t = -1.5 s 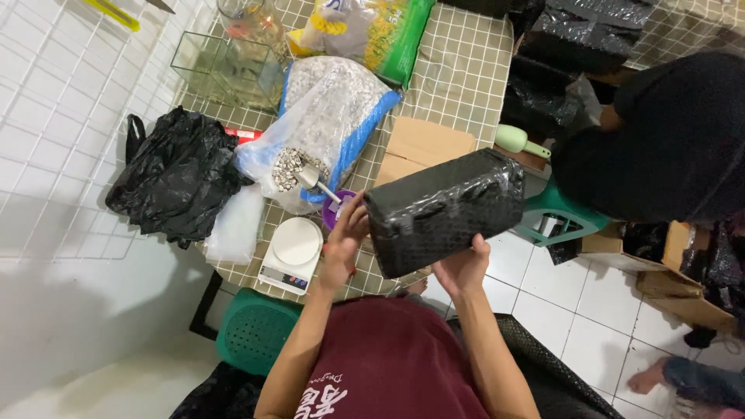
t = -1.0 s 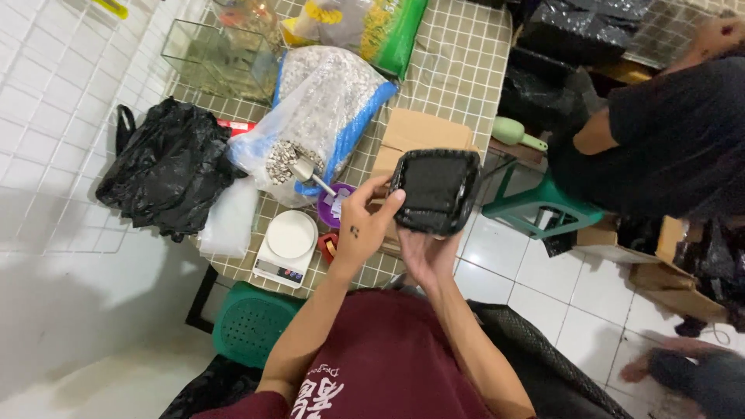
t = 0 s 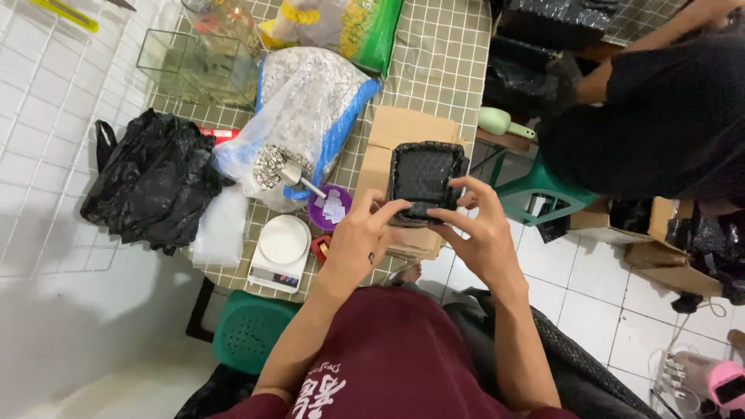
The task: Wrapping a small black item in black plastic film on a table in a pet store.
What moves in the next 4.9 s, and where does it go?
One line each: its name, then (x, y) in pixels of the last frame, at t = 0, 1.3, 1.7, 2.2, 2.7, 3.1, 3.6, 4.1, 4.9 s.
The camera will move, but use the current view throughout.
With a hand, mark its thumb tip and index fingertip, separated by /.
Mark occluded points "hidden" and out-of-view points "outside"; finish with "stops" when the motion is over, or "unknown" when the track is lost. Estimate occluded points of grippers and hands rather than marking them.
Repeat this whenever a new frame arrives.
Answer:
left hand: (388, 223)/(409, 206) (430, 178)/(433, 162) (442, 189)/(448, 160) (448, 209)/(447, 159) (441, 211)/(444, 164) (443, 212)/(456, 174) (444, 203)/(447, 191) (437, 228)/(443, 219) (441, 226)/(443, 226)
right hand: (434, 220)/(430, 209) (463, 180)/(460, 182) (457, 177)/(455, 181) (453, 178)/(457, 184) (459, 187)/(466, 188) (458, 189)/(459, 182) (457, 194)/(470, 184) (454, 212)/(452, 204) (451, 213)/(451, 211)

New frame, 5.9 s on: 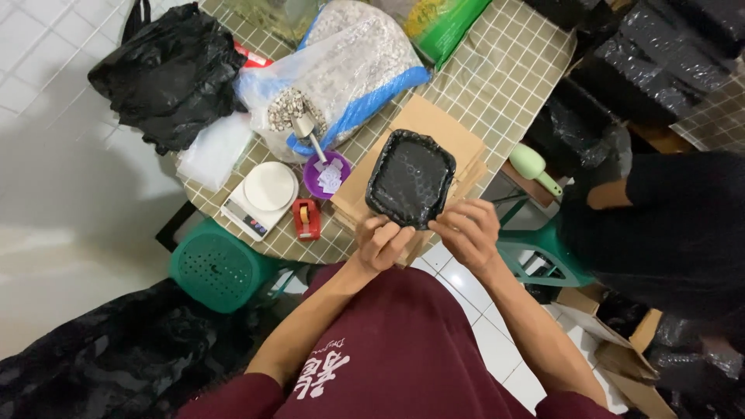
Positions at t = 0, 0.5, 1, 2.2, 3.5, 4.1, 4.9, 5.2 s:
black plastic-wrapped box: (410, 179) (416, 169) (412, 164) (397, 157) (400, 176) stops
left hand: (409, 234)/(418, 232) (411, 215)/(415, 224) (408, 214)/(406, 213) (395, 194)/(403, 184) (417, 213)/(439, 187) (429, 217)/(438, 194) stops
right hand: (435, 226)/(430, 226) (433, 215)/(430, 218) (426, 209)/(425, 203) (445, 176)/(442, 170) (440, 197)/(435, 205) (443, 207)/(446, 213) (442, 202)/(443, 210) (451, 200)/(441, 206)

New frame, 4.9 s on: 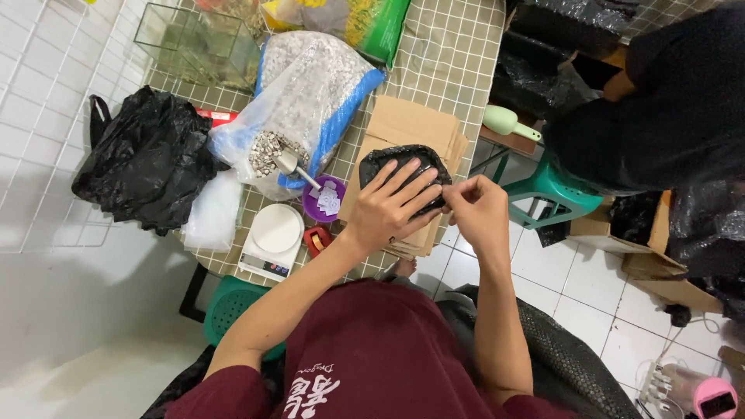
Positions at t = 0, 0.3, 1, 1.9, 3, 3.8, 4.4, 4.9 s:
black plastic-wrapped box: (404, 183) (403, 180) (400, 183) (394, 173) (386, 168) stops
left hand: (440, 206)/(441, 186) (441, 208)/(441, 182) (435, 212)/(440, 166) (443, 194)/(426, 179) (410, 206)/(418, 200) (414, 199)/(411, 198) (419, 192)/(415, 193) (420, 196)/(422, 192)
right hand: (446, 189)/(450, 195) (454, 184)/(446, 192) (431, 173)/(433, 175) (441, 162)/(436, 164) (425, 178)/(429, 179) (426, 182)/(426, 178) (418, 172)/(424, 168) (430, 171)/(431, 176)

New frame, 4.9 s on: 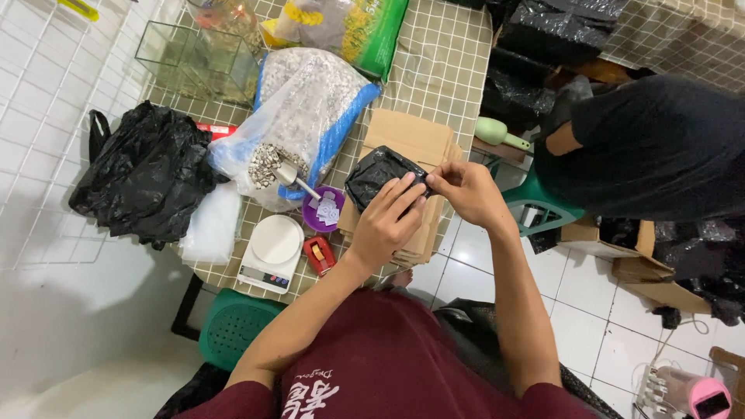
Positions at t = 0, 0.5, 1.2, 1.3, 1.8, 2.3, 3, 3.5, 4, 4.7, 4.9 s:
left hand: (422, 203)/(425, 199) (428, 202)/(427, 201) (398, 221)/(392, 195) (367, 217)/(332, 188) (419, 217)/(350, 159) (424, 218)/(357, 154) (420, 215)/(361, 155) (434, 215)/(368, 151) (421, 206)/(377, 152) (417, 209)/(370, 156) (418, 212)/(372, 159)
right hand: (430, 179)/(432, 183) (433, 184)/(434, 181) (420, 183)/(423, 179) (420, 183)/(425, 178) (418, 193)/(415, 210) (416, 193)/(418, 197) (422, 190)/(427, 191) (416, 193)/(416, 196) (422, 187)/(429, 188) (421, 189)/(426, 192) (421, 192)/(425, 195)

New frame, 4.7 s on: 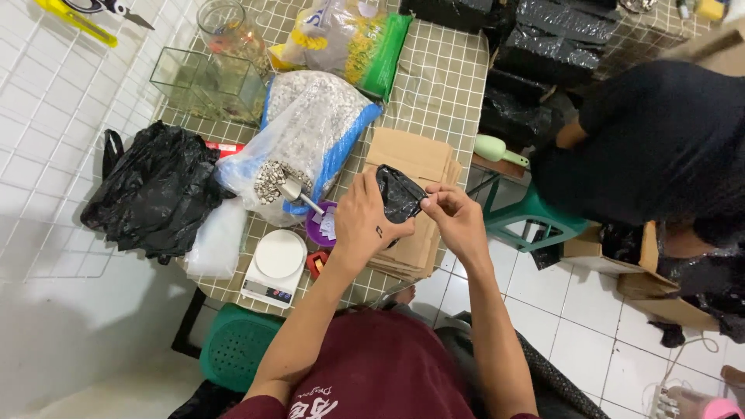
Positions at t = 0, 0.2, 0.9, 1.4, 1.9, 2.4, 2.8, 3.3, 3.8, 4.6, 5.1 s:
left hand: (419, 223)/(373, 172) (419, 225)/(374, 174) (415, 227)/(381, 173) (418, 230)/(383, 174) (419, 231)/(381, 173) (414, 230)/(381, 173) (426, 242)/(384, 170) (425, 226)/(393, 181) (427, 225)/(390, 178) (425, 226)/(389, 167) (425, 227)/(392, 181)
right hand: (422, 203)/(427, 205) (422, 206)/(426, 208) (432, 201)/(431, 207) (438, 206)/(436, 207) (436, 203)/(433, 206) (427, 195)/(428, 192) (428, 190)/(429, 189) (419, 190)/(424, 186) (415, 188)/(416, 190) (403, 179)/(406, 171) (393, 166)/(395, 161)

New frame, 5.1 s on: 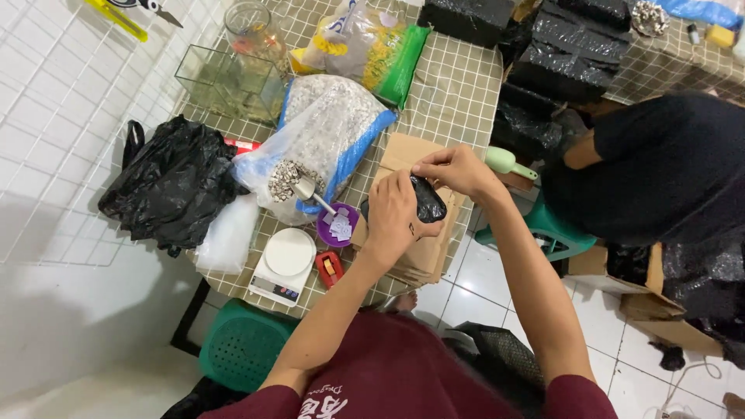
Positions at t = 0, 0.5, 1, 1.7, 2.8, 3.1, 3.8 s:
black plastic-wrapped box: (416, 203) (408, 209) (407, 212) (409, 221) (388, 196) (426, 163) (447, 111)
left hand: (438, 230)/(408, 183) (414, 193)/(396, 163) (335, 189)/(367, 187) (388, 230)/(368, 202) (359, 206)/(377, 191) (398, 176)/(395, 168) (407, 189)/(382, 176)
right hand: (412, 167)/(413, 163) (432, 195)/(437, 185) (486, 199)/(458, 209) (435, 248)/(452, 194) (389, 253)/(414, 172) (429, 209)/(452, 126) (452, 136)/(455, 83)

